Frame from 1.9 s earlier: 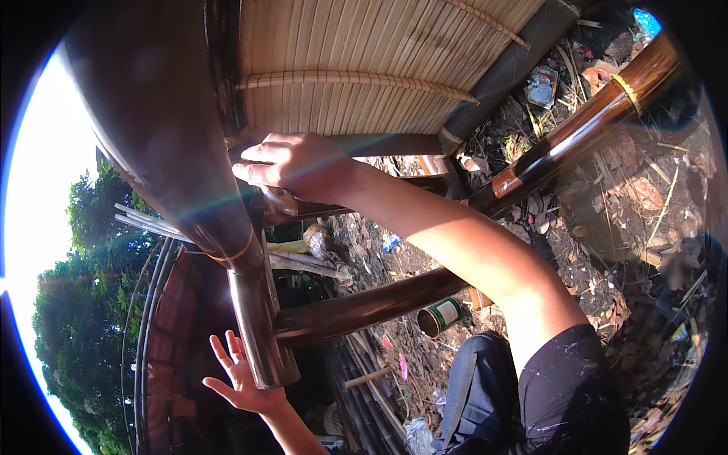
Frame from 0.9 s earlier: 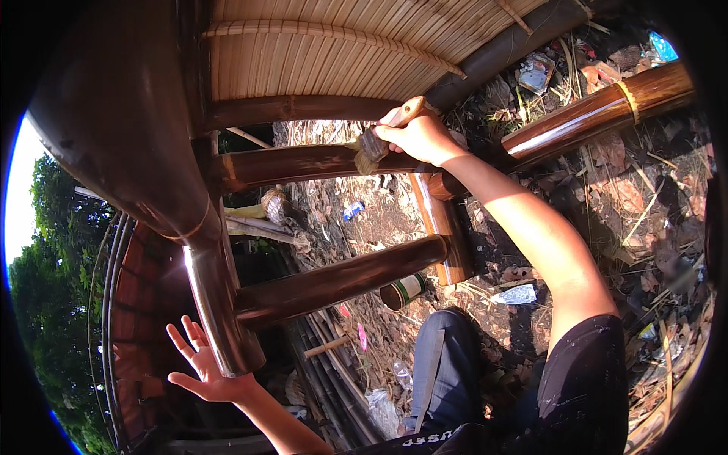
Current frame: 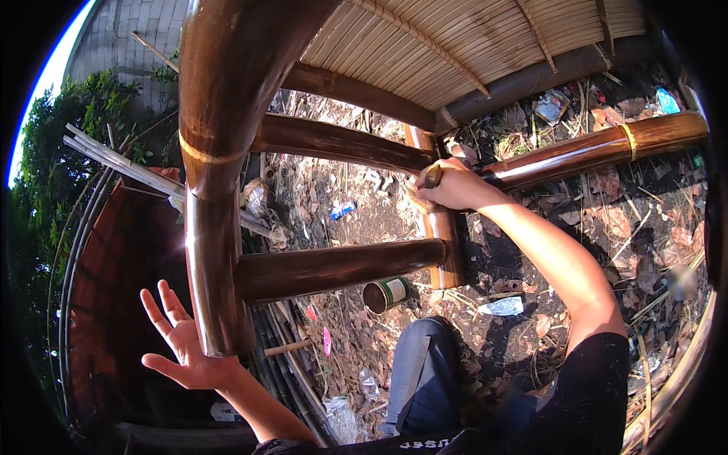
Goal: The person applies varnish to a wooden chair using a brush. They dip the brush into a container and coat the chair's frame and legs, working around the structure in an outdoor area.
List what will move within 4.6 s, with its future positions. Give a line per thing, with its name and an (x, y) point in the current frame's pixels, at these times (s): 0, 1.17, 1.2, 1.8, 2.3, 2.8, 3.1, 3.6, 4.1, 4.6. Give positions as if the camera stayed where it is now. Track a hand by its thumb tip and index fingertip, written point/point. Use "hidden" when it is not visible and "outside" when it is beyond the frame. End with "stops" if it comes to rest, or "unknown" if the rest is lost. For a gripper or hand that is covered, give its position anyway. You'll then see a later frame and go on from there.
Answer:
wooden-handled paintbrush: (428, 184) outside outside hidden hidden hidden hidden hidden hidden hidden
left hand: (138, 360)/(146, 289) (136, 334)/(151, 275) (139, 335)/(153, 277) (165, 346)/(160, 293) (221, 357)/(192, 329) (259, 376)/(210, 343) (275, 377)/(233, 336) (283, 362)/(242, 327) (278, 339)/(249, 317) (279, 328)/(249, 312)
right hand: (422, 188)/(424, 182) (487, 22)/(443, 0) (531, 17)/outside unknown

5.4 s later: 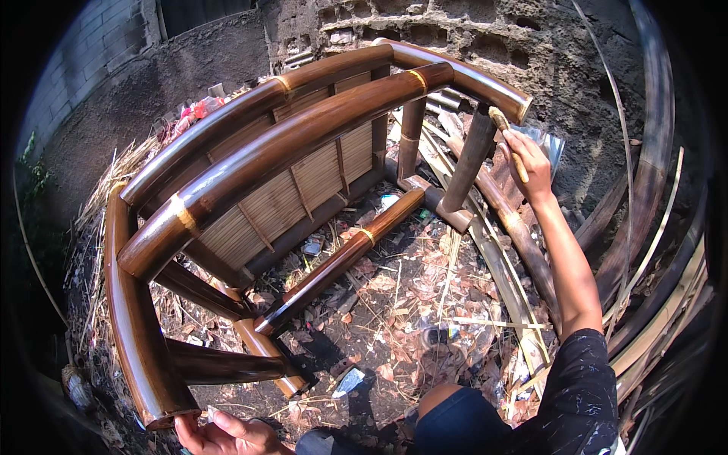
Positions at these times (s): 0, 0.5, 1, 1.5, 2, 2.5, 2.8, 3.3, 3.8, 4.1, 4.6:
wooden-handled paintbrush: (507, 139) (472, 160) (461, 206) (398, 320) (350, 365) (330, 388) (349, 393) (376, 369) (404, 355) (415, 350) (465, 325)
small green varnish can: (253, 433) (253, 433) (253, 433) (250, 439) (253, 431) (307, 421) (346, 399) (373, 376) (390, 362) (399, 355) (411, 342)
left hand: (204, 415)/(168, 413) (198, 425)/(164, 424) (215, 432)/(169, 427) (268, 432)/(224, 449) (270, 427)/(235, 442) (331, 426)/(281, 433) (371, 410)/(323, 405) (391, 390)/(347, 371) (409, 375)/(368, 355) (415, 368)/(379, 348) (431, 355)/(391, 336)
right hand: (507, 144)/(509, 132) (478, 157)/(474, 146) (462, 209)/(459, 203) (398, 313)/(398, 307) (350, 364)/(346, 354) (328, 390)/(324, 379) (342, 400)/(345, 387) (379, 380)/(374, 371) (403, 364)/(397, 358) (413, 355)/(410, 346) (482, 319)/(471, 322)

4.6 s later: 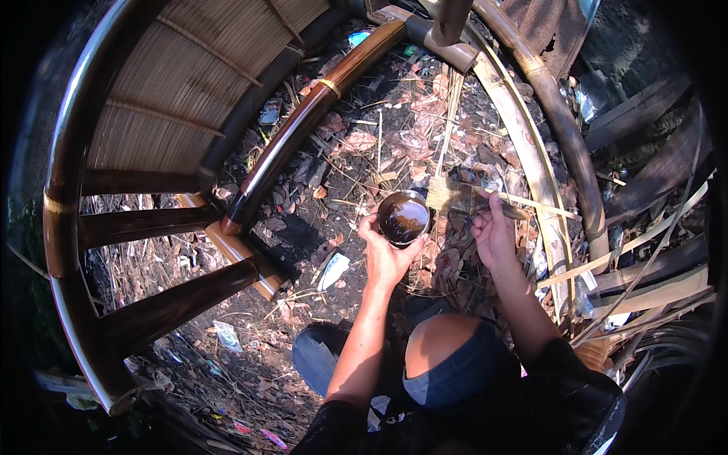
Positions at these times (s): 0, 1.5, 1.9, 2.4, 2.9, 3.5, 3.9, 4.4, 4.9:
wooden-handled paintbrush: (472, 199) (493, 154) outside outside (438, 30) (416, 1) (413, 3) (390, 3) outside
small green varnish can: (403, 217) (431, 265) (436, 266) (436, 267) (438, 271) (447, 273) (450, 271) (446, 269) (444, 267)
left hand: (426, 238)/(374, 213) (448, 282)/(412, 252) (452, 283)/(416, 251) (451, 284)/(415, 255) (456, 289)/(420, 260) (460, 289)/(428, 263) (461, 287)/(428, 259) (461, 284)/(425, 255) (460, 282)/(422, 254)
right hand: (495, 195)/(480, 195) (503, 157)/(501, 147) outside (482, 4)/outside (438, 41)/(437, 34) (411, 9)/(422, 2) (411, 10)/(420, 4) (386, 7)/(387, 1) (388, 2)/outside

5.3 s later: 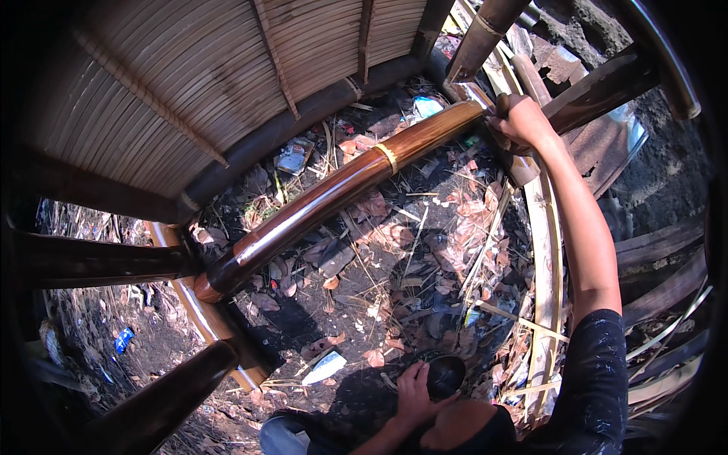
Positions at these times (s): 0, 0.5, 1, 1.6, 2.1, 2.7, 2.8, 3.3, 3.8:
wooden-handled paintbrush: (499, 111) (507, 132) (562, 185) (512, 152) (493, 88) (562, 20) (536, 6) (459, 75) (470, 74)
left hand: (458, 393)/(425, 364) (455, 393)/(425, 361) (453, 392)/(421, 360) (453, 393)/(420, 361) (453, 394)/(417, 361) (448, 394)/(414, 361) (450, 393)/(416, 360) (452, 392)/(417, 357) (443, 388)/(415, 358)
right hand: (494, 115)/(496, 107) (503, 134)/(509, 130) (559, 181)/(563, 178) (507, 153)/(513, 145) (489, 97)/(491, 84) (544, 5)/outside (531, 4)/outside (455, 71)/(442, 63) (461, 81)/(454, 75)

